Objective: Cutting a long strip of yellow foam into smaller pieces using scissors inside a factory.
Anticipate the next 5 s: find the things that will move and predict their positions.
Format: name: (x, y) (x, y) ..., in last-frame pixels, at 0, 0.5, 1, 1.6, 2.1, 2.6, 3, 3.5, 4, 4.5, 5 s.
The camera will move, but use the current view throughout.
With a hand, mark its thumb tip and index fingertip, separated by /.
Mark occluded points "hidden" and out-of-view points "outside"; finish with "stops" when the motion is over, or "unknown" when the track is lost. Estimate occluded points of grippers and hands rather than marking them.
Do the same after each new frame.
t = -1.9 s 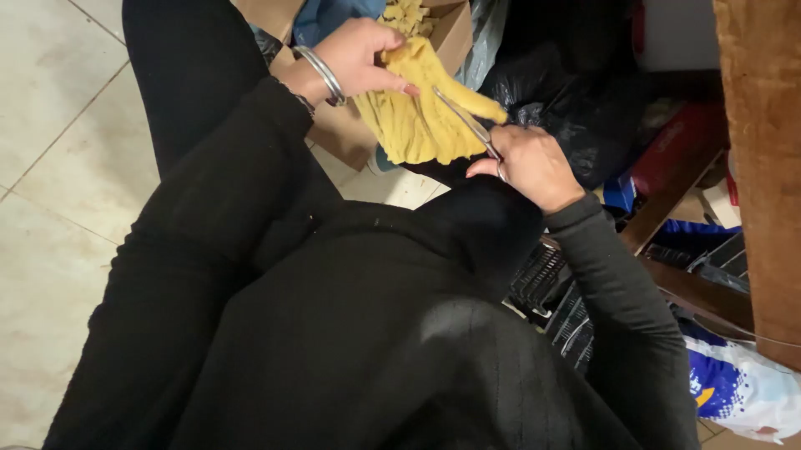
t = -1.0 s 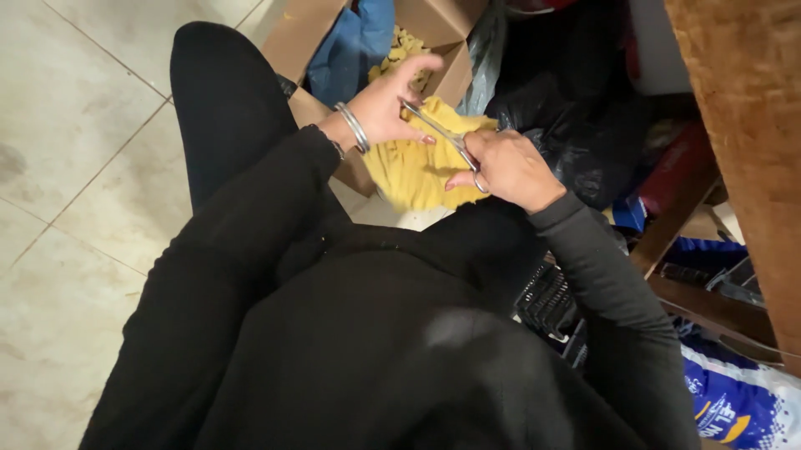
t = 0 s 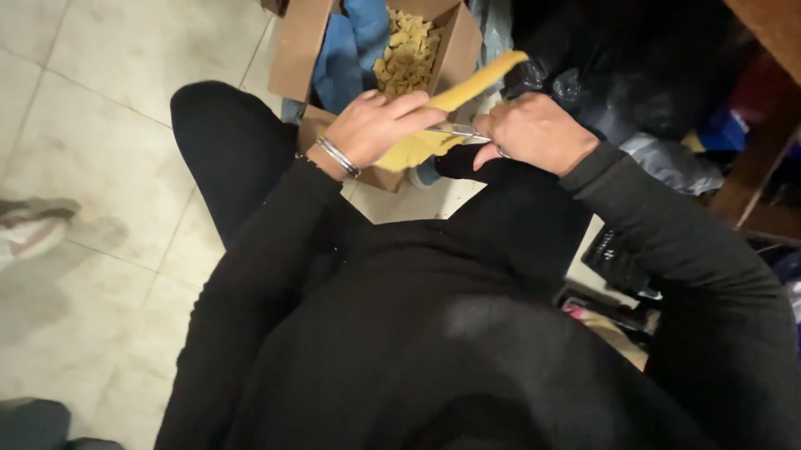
metal scissors: (466, 131) (479, 106) (482, 98) (472, 105) (474, 105) (461, 115) (464, 115) (464, 119) (462, 119) (457, 124) (453, 127)
yellow foam sheet: (419, 145) (433, 86) (420, 85) (431, 97) (426, 96) (422, 105) (431, 108) (426, 106) stops
left hand: (416, 117)/(443, 111) (393, 114)/(418, 97) (391, 121)/(400, 105) (405, 128)/(406, 122) (402, 136)/(405, 127) (401, 136)/(404, 128) (410, 134)/(413, 129) (406, 137)/(407, 131) stops
right hand: (477, 167)/(497, 133) (469, 138)/(475, 144) (473, 124)/(481, 135) (468, 131)/(475, 137) (472, 136)/(474, 145) (458, 144)/(470, 150) (459, 140)/(464, 147) (463, 143)/(469, 157) (459, 142)/(463, 151) (455, 151)/(464, 157) (454, 156)/(462, 161)

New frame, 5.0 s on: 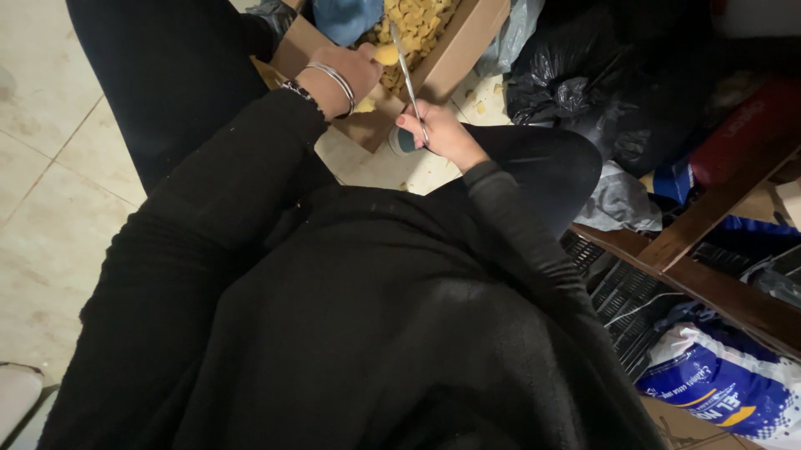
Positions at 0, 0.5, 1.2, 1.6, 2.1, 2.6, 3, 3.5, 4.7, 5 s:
yellow foam sheet: (386, 55) (389, 53) (386, 52) (392, 59) (371, 109) (388, 55) (392, 60) (385, 59) (370, 110) (371, 107)
left hand: (358, 77)/(359, 72) (363, 77)/(366, 68) (350, 76)/(354, 73) (376, 81)/(370, 78) (380, 80)/(377, 74) (360, 78)/(361, 75) (364, 79)/(362, 77) (354, 76)/(355, 73) (372, 83)/(386, 68) (371, 77)/(382, 62)

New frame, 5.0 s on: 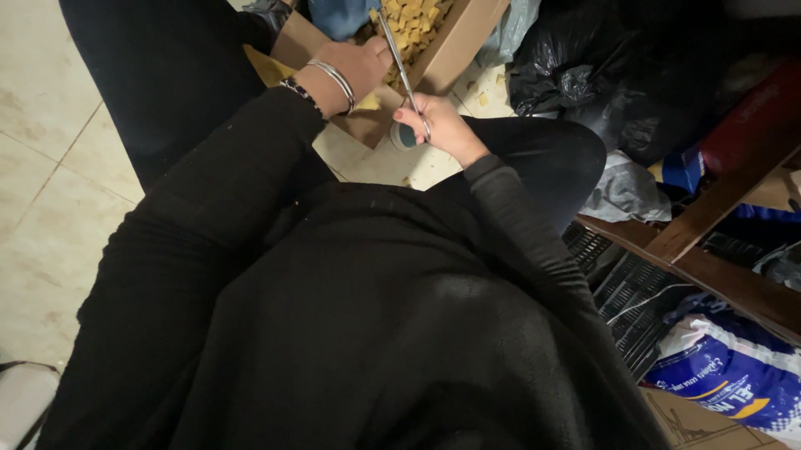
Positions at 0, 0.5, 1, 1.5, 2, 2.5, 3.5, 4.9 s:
metal scissors: (403, 77) (452, 55) (453, 63) (491, 127) (490, 120) (480, 121) (477, 109) (464, 100)
yellow foam sheet: (368, 101) (383, 82) (395, 90) (416, 82) (414, 89) (412, 88) (418, 108) (436, 100)
left hand: (367, 71)/(378, 55) (379, 56)/(406, 2) (402, 73)/(390, 48) (399, 55)/(415, 25) (402, 53)/(403, 31) (409, 56)/(404, 39) (417, 66)/(410, 46) (425, 90)/(427, 42)
right hand: (396, 113)/(405, 123) (418, 94)/(437, 39) (429, 105)/(451, 91) (482, 185)/(514, 140) (484, 168)/(519, 145) (473, 181)/(506, 136) (467, 164)/(497, 125) (459, 154)/(495, 115)

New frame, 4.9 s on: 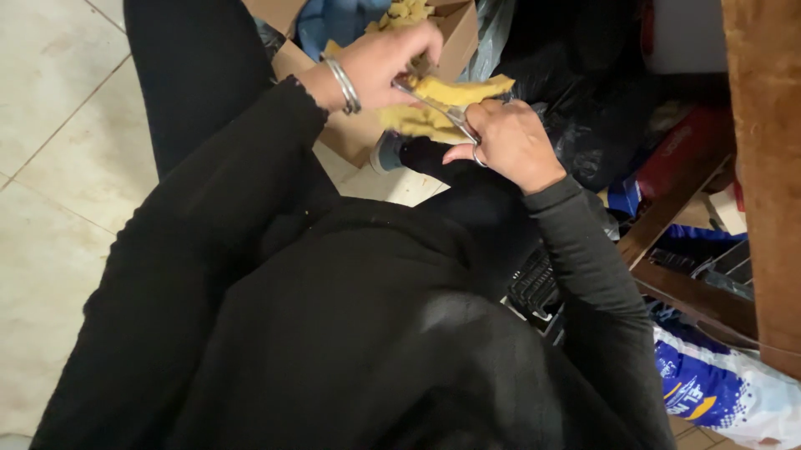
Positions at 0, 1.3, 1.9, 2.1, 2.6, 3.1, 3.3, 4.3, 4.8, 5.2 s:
metal scissors: (453, 116) (454, 81) (429, 78) (427, 83) (422, 79) (421, 83) (415, 82) (416, 89) (408, 91) (405, 96)
yellow foam sheet: (428, 112) (401, 53) (374, 45) (377, 40) (382, 47) (389, 54) (381, 50) (384, 51) (379, 53) (380, 61)
left hand: (418, 103)/(427, 58) (351, 60)/(364, 55) (322, 65)/(328, 58) (323, 63)/(331, 54) (331, 66)/(334, 60) (329, 74)/(339, 66) (333, 70)/(339, 66) (334, 78)/(343, 68) (330, 85)/(342, 76) (339, 86)/(351, 81)
right hand: (445, 165)/(480, 132) (436, 109)/(438, 117) (415, 102)/(422, 119) (419, 109)/(420, 133) (409, 104)/(409, 114) (403, 106)/(405, 118) (401, 111)/(406, 121) (406, 112)/(404, 130) (395, 118)/(398, 127) (396, 125)/(398, 142)

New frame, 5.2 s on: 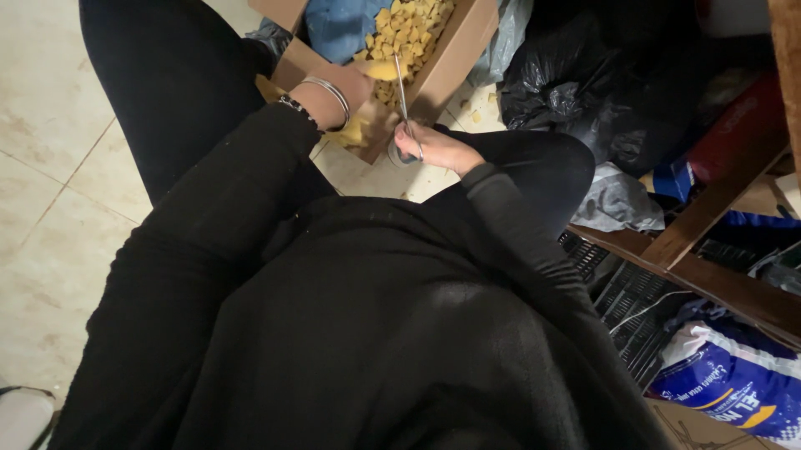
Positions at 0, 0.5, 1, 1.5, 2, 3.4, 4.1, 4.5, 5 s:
metal scissors: (403, 103) (404, 98) (405, 105) (398, 108) (401, 108) (398, 101) (427, 83) (453, 103) (477, 136)
yellow foam sheet: (377, 70) (374, 66) (384, 74) (359, 135) (360, 135) (363, 131) (384, 103) (385, 110) (402, 108)
left hand: (339, 102)/(352, 94) (340, 101)/(347, 90) (355, 106)/(366, 91) (379, 99)/(377, 95) (359, 99)/(367, 86) (361, 100)/(378, 80) (385, 78)/(406, 37) (394, 88)/(376, 69) (398, 80)/(393, 60)
right hand: (396, 134)/(403, 149) (396, 131)/(405, 139) (391, 130)/(402, 139) (388, 142)/(399, 147) (395, 140)/(400, 152) (394, 132)/(399, 144) (402, 121)/(421, 117) (435, 121)/(444, 93) (471, 193)/(497, 139)

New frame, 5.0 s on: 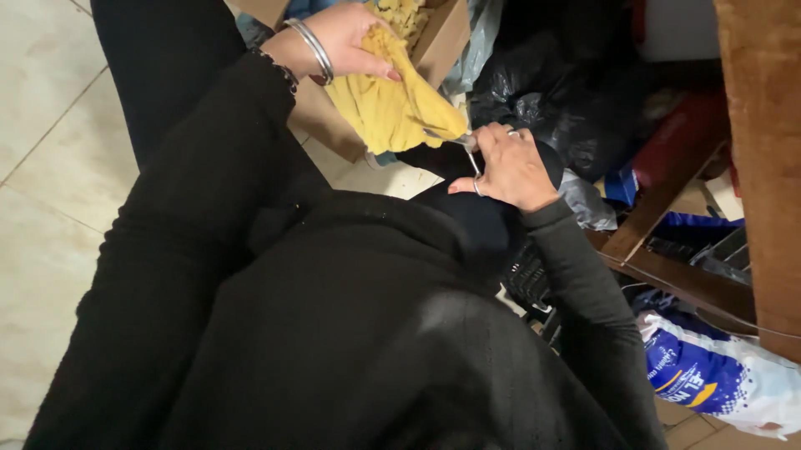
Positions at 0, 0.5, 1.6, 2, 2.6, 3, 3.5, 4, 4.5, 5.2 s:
metal scissors: (461, 139) (458, 142) (451, 129) (449, 123) (454, 129) (458, 112) (447, 72) (416, 86) (403, 96) (397, 96)
yellow foam sheet: (390, 103) (385, 109) (410, 143) (408, 139) (398, 140) (388, 93) (347, 78) (332, 120) (327, 110) (334, 116)
left hand: (390, 75)/(386, 55) (389, 77)/(380, 54) (414, 121)/(397, 96) (409, 114)/(429, 61) (388, 106)/(436, 66) (379, 87)/(432, 29) (339, 75)/(376, 32) (328, 91)/(362, 74) (338, 72)/(344, 69) (333, 86)/(346, 82)
right hand: (451, 193)/(479, 143) (453, 184)/(484, 167) (439, 189)/(474, 146) (442, 171)/(476, 148) (447, 184)/(478, 152) (448, 148)/(436, 158) (424, 100)/(426, 113) (400, 113)/(402, 124) (386, 127)/(402, 130) (383, 126)/(391, 133)

